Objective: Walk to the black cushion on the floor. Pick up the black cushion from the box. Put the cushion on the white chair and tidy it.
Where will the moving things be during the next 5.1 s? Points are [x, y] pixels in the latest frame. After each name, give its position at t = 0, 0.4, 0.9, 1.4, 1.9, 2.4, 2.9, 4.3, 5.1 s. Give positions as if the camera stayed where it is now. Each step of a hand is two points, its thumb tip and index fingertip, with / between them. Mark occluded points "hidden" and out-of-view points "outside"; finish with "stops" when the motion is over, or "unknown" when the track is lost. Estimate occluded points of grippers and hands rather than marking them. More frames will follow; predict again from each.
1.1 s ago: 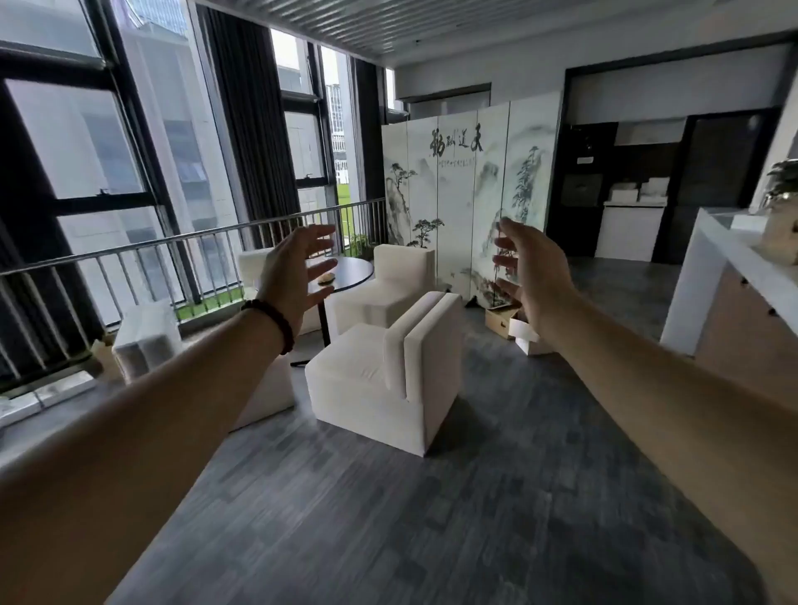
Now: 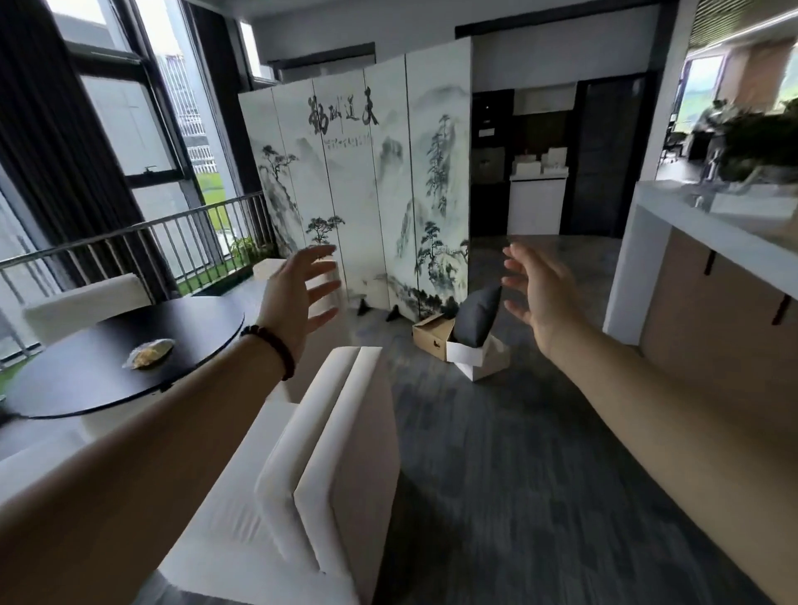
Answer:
black cushion: [475, 317] [475, 317] [475, 317] [475, 317] [475, 317] [475, 317] [475, 317] [456, 219] [348, 198]
left hand: [320, 249]/[340, 248] [364, 228]/[373, 225] [390, 218]/[395, 218] [421, 217]/[426, 217] [434, 231]/[437, 231] [452, 253]/[454, 254] [461, 275]/[464, 275] [432, 199]/[428, 203] [328, 177]/[320, 187]
right hand: [513, 244]/[501, 250] [467, 226]/[463, 230] [457, 223]/[456, 226] [467, 223]/[465, 225] [470, 238]/[475, 243] [477, 265]/[484, 270] [475, 290]/[491, 285] [461, 200]/[466, 197] [363, 180]/[363, 174]

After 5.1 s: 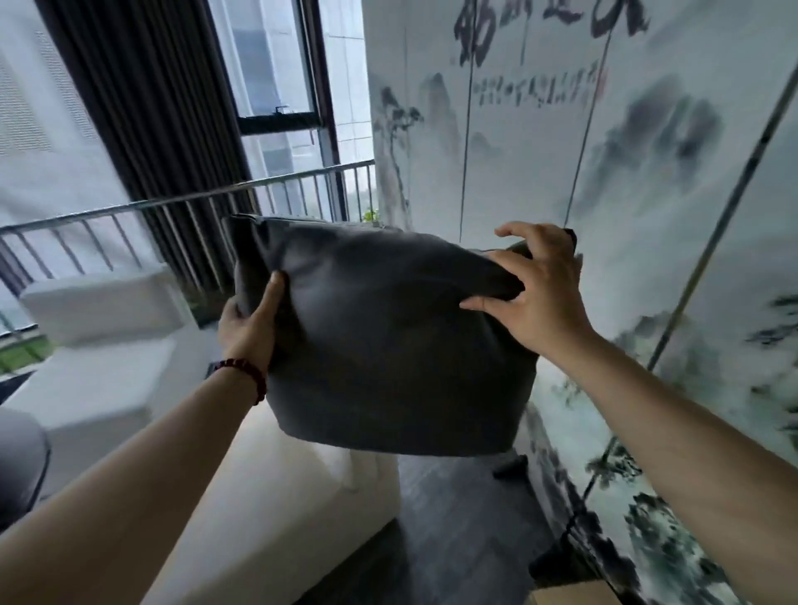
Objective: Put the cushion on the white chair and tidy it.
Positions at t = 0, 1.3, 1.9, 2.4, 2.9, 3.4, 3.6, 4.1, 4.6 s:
black cushion: [397, 337] [201, 436] [219, 459] [217, 458] [216, 454] [261, 406] [264, 409] [248, 396] [252, 402]
left hand: [280, 269]/[274, 285] [122, 407]/[102, 445] [150, 432]/[134, 467] [160, 456]/[139, 470] [154, 457]/[147, 472] [211, 439]/[213, 450] [219, 448]/[219, 458] [228, 408]/[215, 415] [258, 425]/[249, 441]
right hand: [464, 304]/[480, 265] [214, 378]/[216, 371] [228, 404]/[232, 392] [237, 418]/[251, 403] [249, 402]/[267, 410] [255, 365]/[277, 366] [263, 373]/[287, 365] [210, 408]/[203, 413] [230, 379]/[236, 374]

